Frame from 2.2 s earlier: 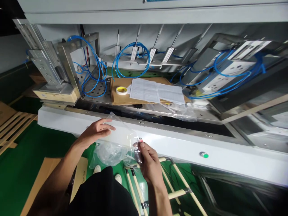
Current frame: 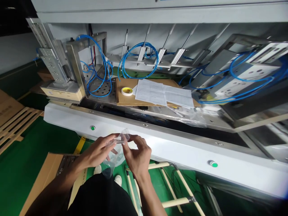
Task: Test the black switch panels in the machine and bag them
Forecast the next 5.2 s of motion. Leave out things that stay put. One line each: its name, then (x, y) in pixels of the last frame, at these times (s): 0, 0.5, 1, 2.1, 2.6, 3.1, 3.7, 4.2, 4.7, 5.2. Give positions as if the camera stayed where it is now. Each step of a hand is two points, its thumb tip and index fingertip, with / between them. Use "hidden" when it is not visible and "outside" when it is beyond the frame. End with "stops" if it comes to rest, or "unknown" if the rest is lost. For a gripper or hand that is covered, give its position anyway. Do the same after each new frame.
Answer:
clear plastic bag: (115, 153) (115, 153) (113, 153) (113, 148) (112, 151) (113, 147) (112, 147) (113, 149) (113, 139) (113, 132)
left hand: (119, 141)/(124, 134) (119, 140)/(123, 136) (117, 141)/(121, 139) (113, 132)/(115, 137) (109, 130)/(110, 136) (110, 128)/(110, 134) (108, 131)/(108, 137) (107, 134)/(105, 139) (108, 129)/(105, 135) (111, 128)/(108, 132)
right hand: (123, 135)/(122, 138) (126, 132)/(124, 135) (125, 133)/(123, 136) (126, 132)/(126, 138) (134, 141)/(135, 140) (125, 137)/(126, 138) (129, 139)/(134, 140) (139, 143)/(142, 139) (134, 139)/(132, 143) (135, 140)/(129, 138)

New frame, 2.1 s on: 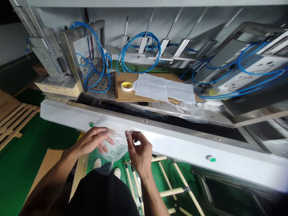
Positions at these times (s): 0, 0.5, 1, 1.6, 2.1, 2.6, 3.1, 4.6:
clear plastic bag: (112, 149) (111, 151) (112, 147) (112, 146) (112, 149) (113, 138) (112, 130) (119, 111)
left hand: (113, 129)/(114, 134) (109, 128)/(110, 133) (110, 125)/(110, 131) (107, 129)/(108, 134) (107, 132)/(105, 136) (107, 127)/(104, 132) (111, 125)/(108, 129) (110, 122)/(112, 109)
right hand: (126, 130)/(126, 135) (135, 139)/(135, 137) (125, 135)/(127, 135) (129, 137)/(134, 137) (140, 141)/(143, 136) (135, 136)/(132, 140) (135, 138)/(130, 135) (130, 130)/(135, 125)

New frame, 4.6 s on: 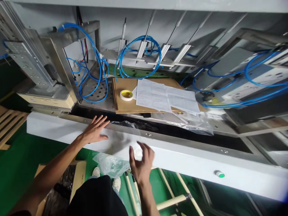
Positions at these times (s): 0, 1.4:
left hand: (107, 136)/(108, 121) (101, 139)/(103, 125)
right hand: (130, 147)/(136, 141) (128, 143)/(137, 130)

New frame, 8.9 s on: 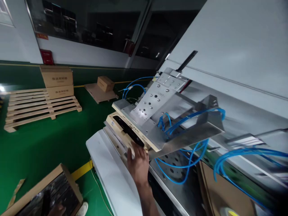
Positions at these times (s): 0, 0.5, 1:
right hand: (129, 149)/(130, 142) (125, 129)/(127, 126) (127, 139)/(134, 133)

